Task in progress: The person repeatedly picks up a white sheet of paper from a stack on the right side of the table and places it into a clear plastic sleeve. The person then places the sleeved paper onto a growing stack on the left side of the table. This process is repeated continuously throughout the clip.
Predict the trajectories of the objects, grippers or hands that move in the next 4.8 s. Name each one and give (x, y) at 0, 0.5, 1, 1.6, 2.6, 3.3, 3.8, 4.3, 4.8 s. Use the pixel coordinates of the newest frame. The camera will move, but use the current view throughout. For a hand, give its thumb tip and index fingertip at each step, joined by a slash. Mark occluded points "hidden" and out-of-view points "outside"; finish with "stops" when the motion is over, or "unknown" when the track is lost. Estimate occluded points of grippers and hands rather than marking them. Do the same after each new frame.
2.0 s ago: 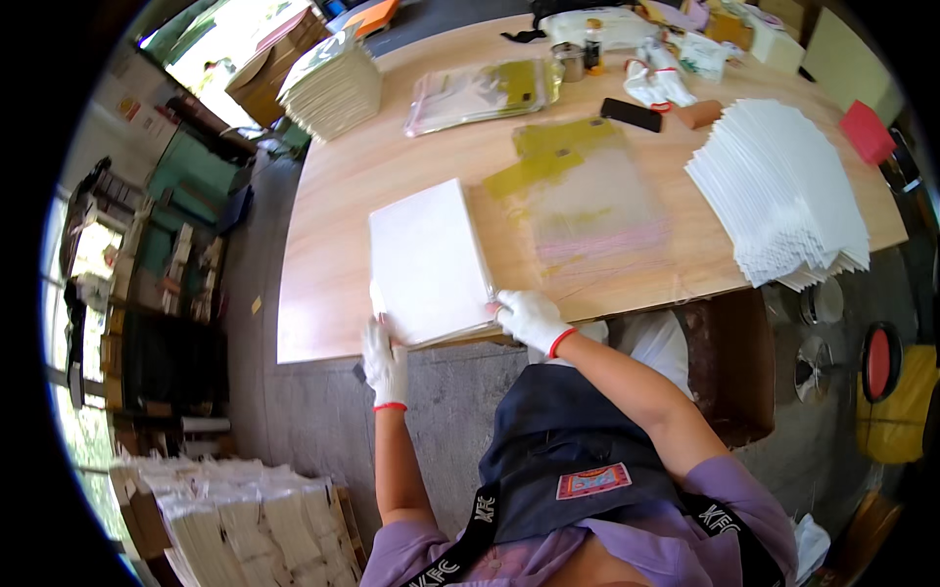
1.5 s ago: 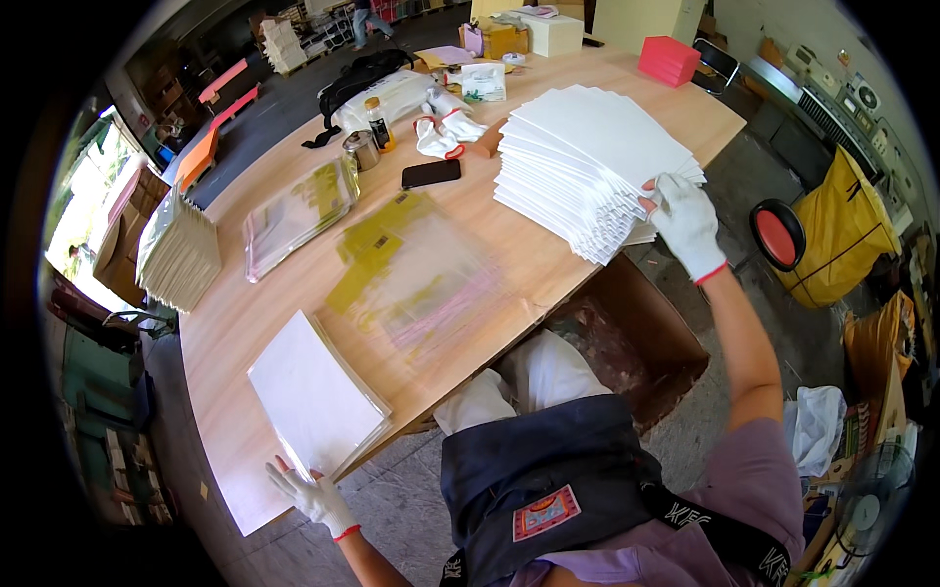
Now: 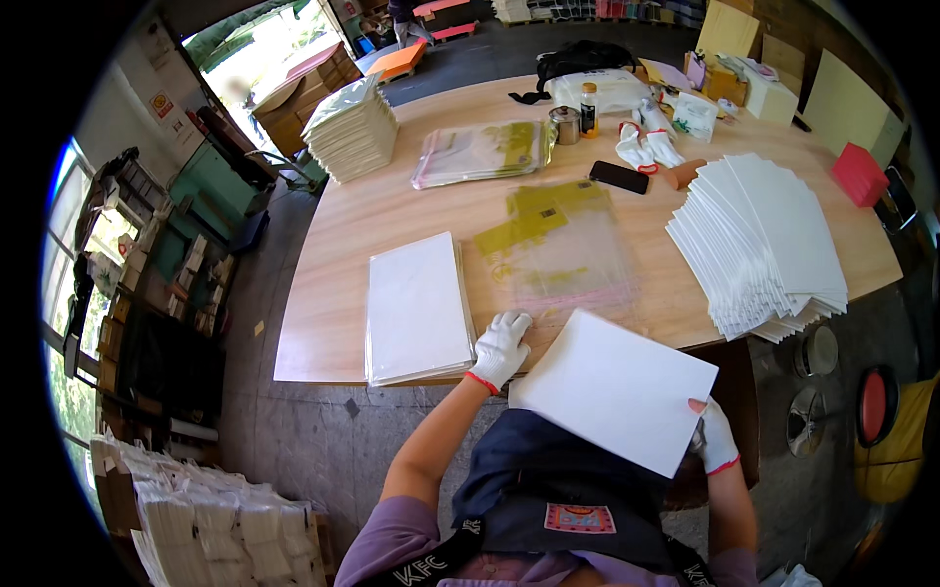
white paper sheet: (617, 389) (631, 364) (613, 368) (568, 304) (568, 315) (515, 320) (425, 307) stops
clear plastic sleeve with yellow print: (551, 264) (558, 269) (569, 288) (568, 306) (568, 315) (515, 320) (425, 307) stops
left hand: (520, 339)/(528, 324) (532, 333)/(546, 315) (573, 372)/(594, 368) (538, 389)/(543, 393) (519, 405)/(523, 391) (466, 386)/(464, 369) (377, 371)/(369, 352) (444, 346)/(444, 318) (540, 328)/(540, 296)
right hand: (689, 399)/(681, 383) (684, 399)/(675, 387) (663, 412)/(651, 413) (564, 401)/(564, 394) (686, 426)/(695, 418) (588, 378)/(587, 378) (530, 355)/(547, 349) (727, 405)/(729, 400) (782, 290)/(789, 281)

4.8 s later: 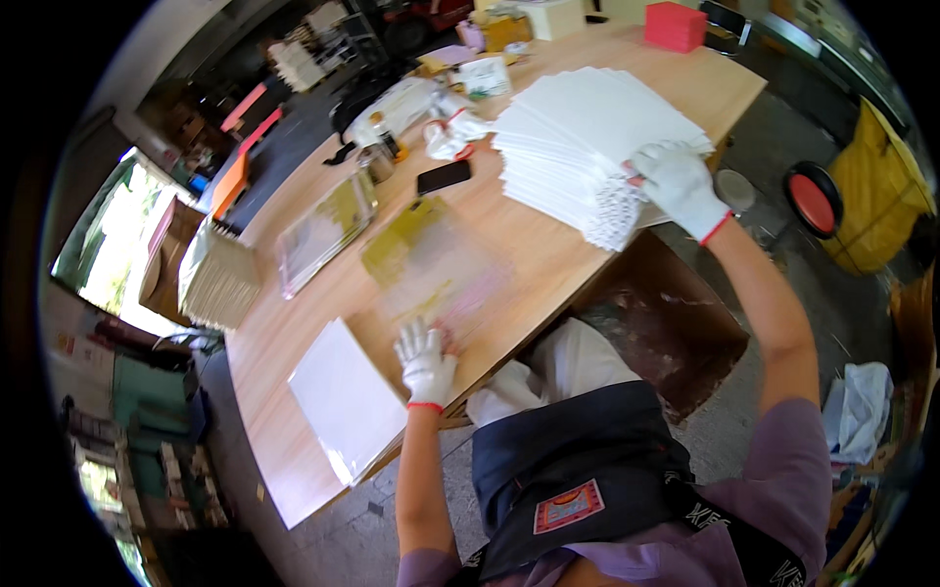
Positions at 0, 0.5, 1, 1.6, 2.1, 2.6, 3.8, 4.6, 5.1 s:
white paper sheet: (634, 117) (643, 140) (595, 223) (555, 315) (539, 331) (481, 321) (464, 332) (458, 347) (345, 395)
clear plastic sleeve with yellow print: (436, 271) (442, 283) (439, 275) (437, 277) (440, 288) (467, 311) (462, 333) (456, 347) (345, 395)
left hand: (454, 352)/(435, 326) (467, 352)/(455, 334) (456, 335)/(451, 324) (445, 330)/(451, 319) (468, 336)/(461, 326) (520, 383)/(518, 373) (473, 427)/(475, 427) (454, 424)/(445, 413) (351, 474)/(336, 464)
right hand: (637, 178)/(639, 166) (706, 182)/(701, 187) (685, 230)/(670, 212) (629, 332)/(617, 322) (612, 358)/(603, 354) (549, 357)/(535, 360) (685, 338)/(689, 327) (548, 345)/(553, 350) (411, 410)/(420, 409)

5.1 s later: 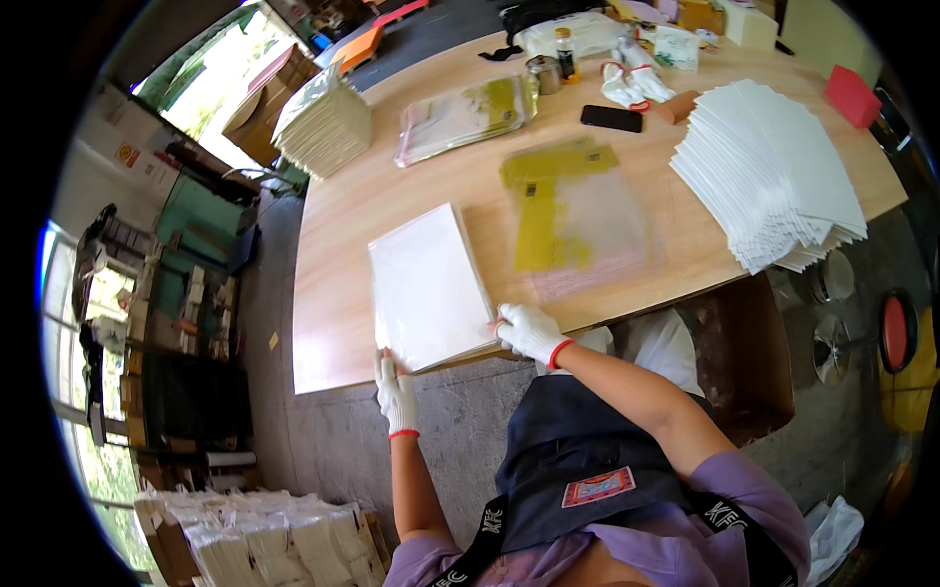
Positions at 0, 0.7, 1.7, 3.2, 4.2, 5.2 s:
white paper sheet: (805, 154) (820, 166) (814, 180) (671, 335) (653, 291) (587, 259)
clear plastic sleeve with yellow print: (580, 223) (580, 223) (568, 220) (539, 237) (546, 223) (587, 259)
left hand: (394, 367)/(383, 351) (480, 331)/(476, 316) (601, 269)/(597, 252) (542, 286)/(541, 273) (546, 288)/(561, 265) (591, 354)/(596, 355)
right hand: (494, 328)/(503, 331) (799, 217)/(807, 208) (852, 240)/(847, 236) (757, 316)/(735, 314) (716, 315)/(705, 302) (626, 349)/(618, 350)

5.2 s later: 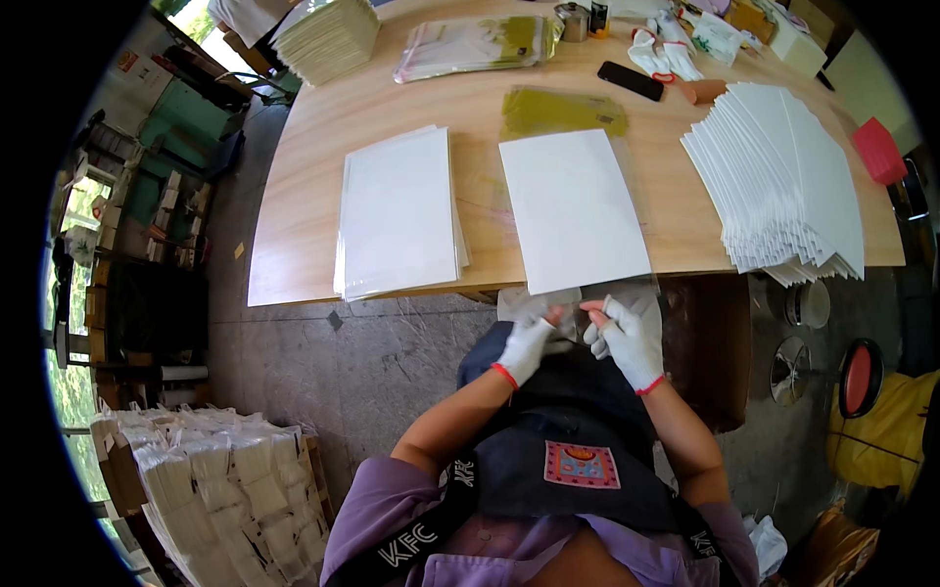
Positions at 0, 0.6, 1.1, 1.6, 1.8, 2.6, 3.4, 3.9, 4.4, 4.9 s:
white paper sheet: (574, 210) (571, 212) (569, 213) (569, 219) (564, 230) (545, 232) (399, 208) stops
white paper sheet: hidden hidden hidden hidden hidden hidden (822, 182) (822, 182) (823, 187) (835, 207)
clear plastic sleeve with yellow print: (574, 210) (571, 215) (569, 216) (568, 222) (564, 230) (545, 232) (399, 208) stops
thin adhesive backing strip: hidden hidden hidden (685, 309) (689, 403) hidden hidden hidden hidden hidden
left hand: (556, 309)/(560, 310) (522, 299)/(530, 306) (520, 302)/(529, 309) (512, 311)/(521, 317) (496, 323)/(492, 312) (490, 300)/(486, 279) (356, 277)/(345, 263) (335, 281)/(311, 261) (516, 242)/(528, 210) (536, 235)/(540, 215)
right hand: (595, 312)/(585, 310) (568, 316)/(573, 317) (535, 315)/(540, 303) (707, 309)/(704, 314) (698, 392)/(705, 392) (615, 300)/(615, 305) (457, 278)/(473, 248) (696, 263)/(692, 251) (849, 257)/(840, 263) (852, 289)/(849, 279)

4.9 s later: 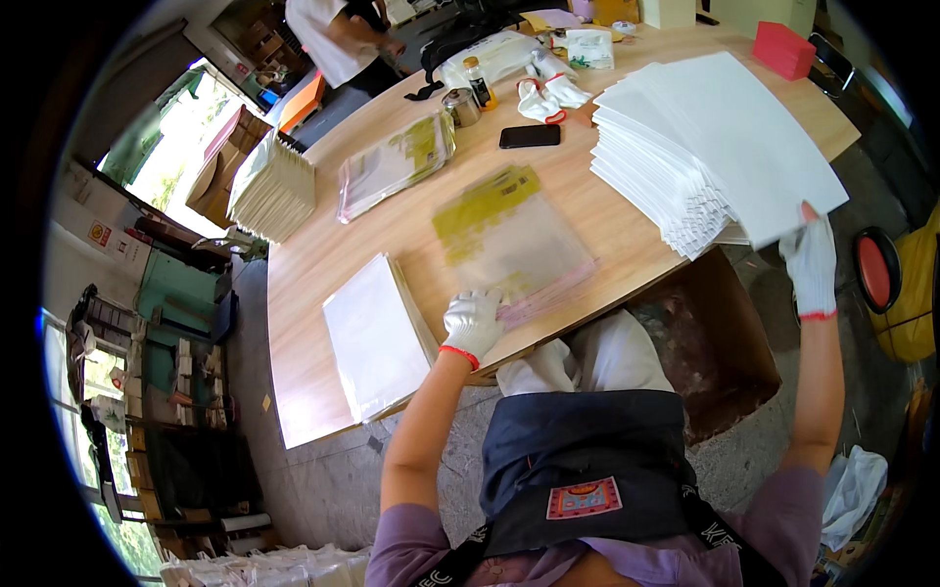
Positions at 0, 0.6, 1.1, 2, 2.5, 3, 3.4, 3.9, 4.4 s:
white paper sheet: (749, 141) (605, 336) (599, 321) (552, 309) (520, 281) (522, 289) (519, 295) (514, 306) (369, 332)
clear plastic sleeve with yellow print: (510, 247) (505, 250) (497, 244) (531, 289) (520, 284) (521, 290) (518, 295) (513, 306) (368, 333)
left hand: (499, 315)/(497, 296) (475, 314)/(481, 302) (486, 319)/(497, 304) (562, 361)/(562, 351) (512, 377)/(522, 376) (502, 382)/(512, 384) (505, 395)/(501, 387) (490, 379)/(486, 369) (349, 407)/(340, 393)
right hand: (802, 206)/(796, 198) (681, 360)/(664, 351) (667, 349)/(657, 341) (601, 358)/(590, 357) (538, 375)/(538, 368) (626, 305)/(628, 313) (671, 350)/(678, 336) (602, 323)/(605, 331) (435, 358)/(440, 362)

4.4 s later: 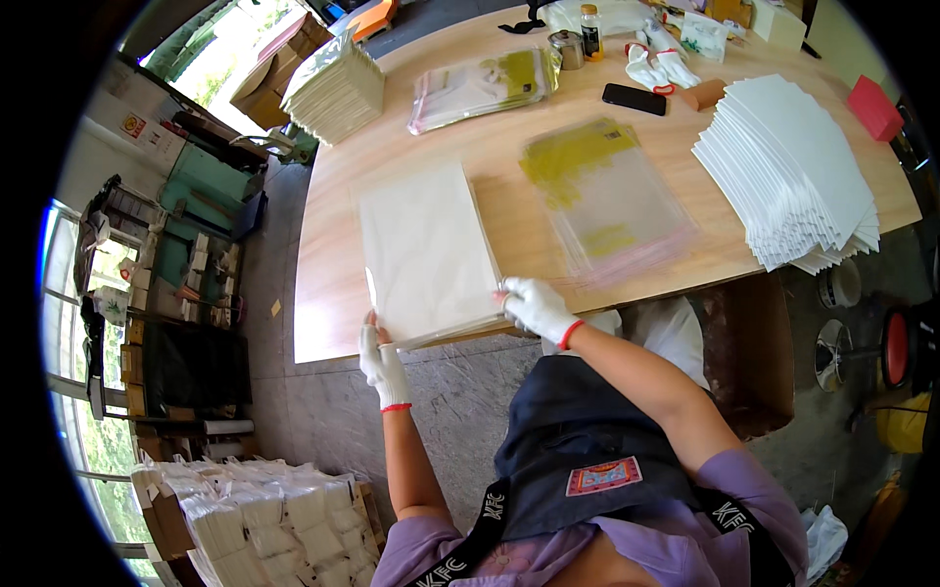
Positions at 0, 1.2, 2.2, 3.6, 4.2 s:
white paper sheet: (815, 154) (828, 197) (701, 302) (613, 260) (594, 235)
clear plastic sleeve with yellow print: (607, 203) (610, 206) (605, 192) (605, 244) (594, 238)
left hand: (386, 329)/(377, 311) (592, 287)/(597, 258) (590, 255)/(597, 249) (624, 332)/(627, 323) (555, 325)/(561, 327)
right hand: (498, 296)/(501, 301) (848, 270)/(843, 263) (750, 359)/(740, 342) (644, 324)/(633, 324) (577, 333)/(582, 325)

